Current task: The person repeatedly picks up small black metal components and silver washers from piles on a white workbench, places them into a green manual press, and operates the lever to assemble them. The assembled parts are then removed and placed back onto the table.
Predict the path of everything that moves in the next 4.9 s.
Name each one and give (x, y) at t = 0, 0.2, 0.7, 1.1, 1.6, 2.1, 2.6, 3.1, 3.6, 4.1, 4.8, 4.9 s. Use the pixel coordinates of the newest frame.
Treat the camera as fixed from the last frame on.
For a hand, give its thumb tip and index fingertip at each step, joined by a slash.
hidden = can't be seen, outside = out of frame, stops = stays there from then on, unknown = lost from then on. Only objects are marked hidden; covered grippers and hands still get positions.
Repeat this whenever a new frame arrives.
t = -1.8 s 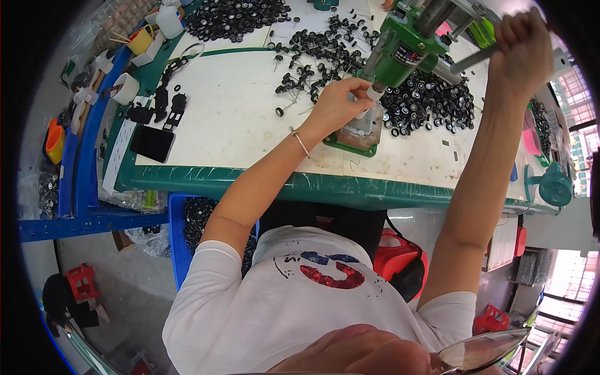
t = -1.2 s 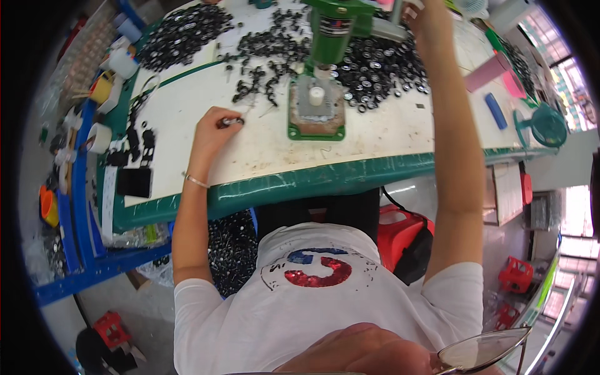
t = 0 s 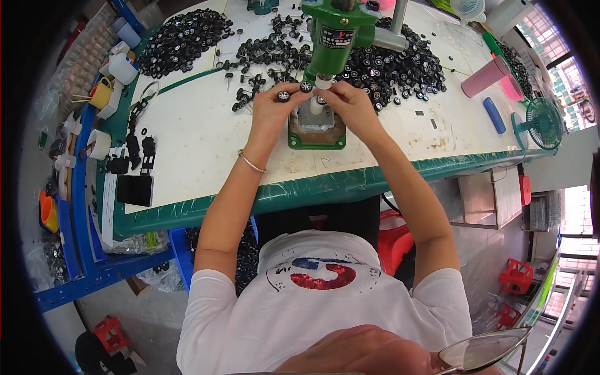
metal press lever: (399, 14) (399, 14) (399, 14) (397, 7) (423, 24) (399, 4) (398, 13) (398, 13) (398, 13) (398, 13) (405, 17) (407, 20)
bunch of black wheels on axles: (292, 93) (291, 94) (301, 94) (302, 94) (300, 97) (300, 87) (256, 112) (274, 96) (279, 98) (300, 90) (298, 95) (297, 98)
small black wheel with silver hub: hidden hidden hidden hidden hidden hidden hidden (366, 94) (316, 102) stops
left hand: (307, 95)/(303, 88) (307, 98)/(304, 90) (323, 95)/(321, 87) (326, 95)/(324, 87) (324, 98)/(322, 90) (317, 87)/(315, 77) (270, 114)/(263, 114) (293, 98)/(291, 95) (297, 99)/(296, 96) (325, 94)/(321, 89) (323, 98)/(321, 89) (321, 99)/(319, 90)
right hand: (325, 92)/(324, 91) (319, 90)/(317, 90) outside outside unknown

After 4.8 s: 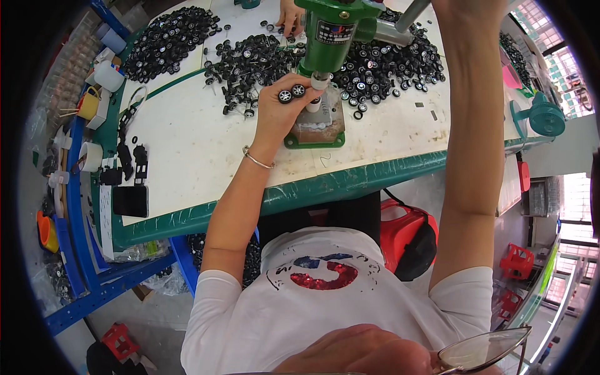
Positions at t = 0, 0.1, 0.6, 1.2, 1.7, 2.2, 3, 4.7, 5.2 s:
metal press lever: (414, 10) (419, 15) (412, 2) (398, 12) (398, 12) (398, 12) outside outside (404, 8)
bunch of black wheels on axles: (292, 94) (291, 96) (297, 92) (240, 114) (255, 103) (272, 95) (284, 92) (234, 99) (236, 100)
small black wheel with silver hub: hidden hidden hidden hidden (365, 102) (317, 95) (307, 102) hidden hidden
left hand: (319, 95)/(316, 86) (317, 97)/(314, 87) (318, 90)/(314, 77) (251, 115)/(246, 108) (275, 101)/(276, 89) (292, 91)/(292, 84) (321, 90)/(321, 84) (255, 96)/(252, 96) (255, 97)/(253, 96)

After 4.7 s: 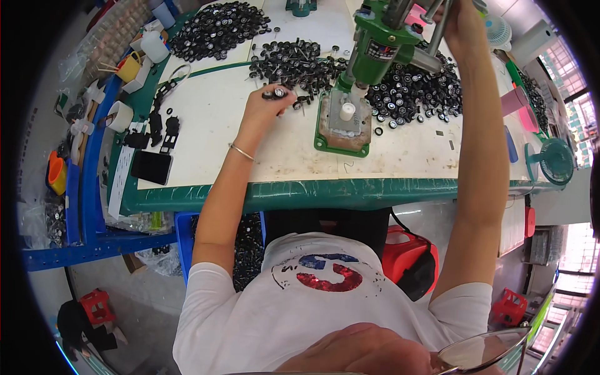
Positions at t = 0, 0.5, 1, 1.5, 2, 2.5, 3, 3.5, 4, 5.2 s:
metal press lever: (440, 25) (439, 42) (439, 42) (439, 42) (439, 42) (447, 27) (440, 36) (445, 45) (456, 53) (447, 22)
bunch of black wheels on axles: (276, 95) (278, 96) (299, 98) (301, 98) (313, 98) (328, 90) (327, 95) (326, 95) (323, 97) (268, 100)
small black wheel with silver hub: hidden (395, 124) (356, 104) (351, 108) (351, 108) (351, 108) (351, 108) (351, 108) (351, 108) hidden
left hand: (295, 96)/(292, 96) (295, 97)/(293, 96) (317, 96)/(319, 92) (322, 101)/(321, 96) (334, 105)/(329, 99) (349, 98)/(344, 93) (356, 103)/(352, 100) (354, 103)/(352, 99) (351, 106)/(349, 101) (277, 107)/(269, 102)
right hand: outside (391, 128)/(393, 124) (358, 100)/(354, 97) (392, 147)/(384, 155) (398, 114)/(391, 117) outside unknown

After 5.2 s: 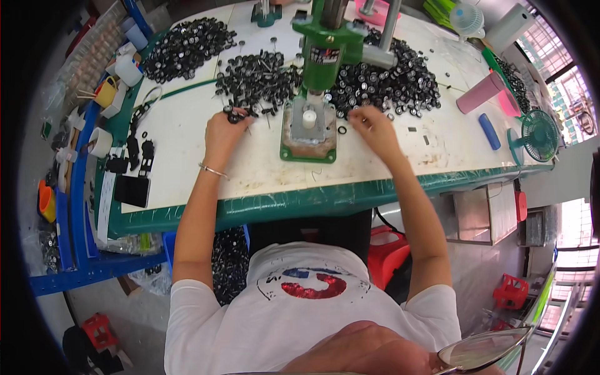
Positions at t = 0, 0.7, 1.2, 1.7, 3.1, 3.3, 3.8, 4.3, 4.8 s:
metal press lever: (390, 23) (390, 23) (390, 23) (390, 23) (383, 37) (384, 46) (395, 26) (391, 37) (391, 37)
bunch of black wheels on axles: (237, 115) (186, 273) hidden hidden hidden hidden hidden hidden hidden
bunch of black wheels on axles: hidden hidden hidden (240, 117) (312, 113) (312, 114) (298, 97) (252, 119) (247, 123)
small black wheel with silver hub: hidden (359, 127) (366, 125) (310, 116) (312, 119) (312, 119) hidden hidden hidden
left hand: (246, 121)/(239, 117) (196, 274)/(190, 266) (250, 125)/(241, 127) (240, 122)/(241, 119) (316, 114)/(316, 108) (316, 114)/(316, 107) (302, 101)/(303, 91) (259, 120)/(257, 116) (255, 124)/(255, 119)
right hand: (352, 121)/(353, 116) (359, 128)/(359, 123) (359, 123)/(359, 120) (312, 109)/(314, 110) outside outside/(466, 32) outside (381, 98)/(384, 96) (374, 123)/(378, 118)

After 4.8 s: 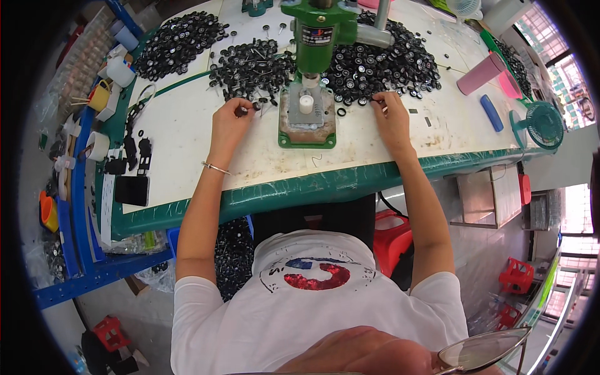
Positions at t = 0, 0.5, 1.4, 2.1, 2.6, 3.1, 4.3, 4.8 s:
bunch of black wheels on axles: (242, 112) (256, 107) (291, 93) (301, 91) (292, 92) (290, 94) (208, 112) (211, 109)
small black wheel with silver hub: (379, 101) (373, 102) (306, 100) (306, 100) (306, 100) (306, 100) hidden hidden
left hand: (250, 112)/(250, 107) (265, 109)/(263, 104) (303, 97)/(301, 91) (317, 96)/(316, 88) (313, 93)/(311, 85) (310, 95)/(309, 89) (224, 104)/(222, 117) (227, 110)/(224, 111)
right hand: (373, 104)/(377, 99) (373, 105)/(374, 98) (324, 82)/(321, 79) unknown

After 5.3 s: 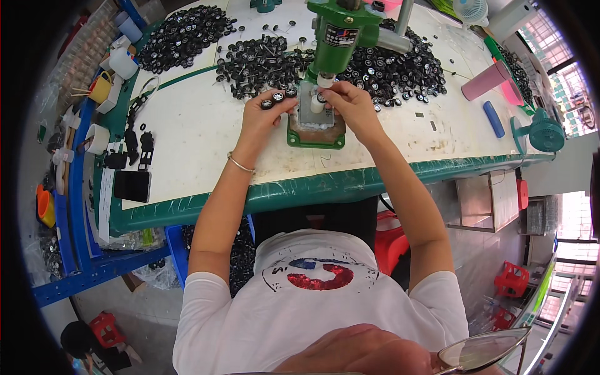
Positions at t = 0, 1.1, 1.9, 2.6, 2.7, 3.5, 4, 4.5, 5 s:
bunch of black wheels on axles: (277, 98) (308, 90) (304, 96) (290, 82) (269, 83) (225, 100) (279, 92) (302, 87) (307, 88)
small black wheel with silver hub: hidden hidden hidden hidden hidden (380, 106) (318, 99) stops
left hand: (291, 102)/(291, 98) (329, 94)/(326, 85) (325, 98)/(321, 87) (306, 83)/(306, 79) (282, 78)/(280, 79) (242, 100)/(239, 102) (295, 95)/(295, 90) (324, 95)/(321, 87) (326, 96)/(323, 87)

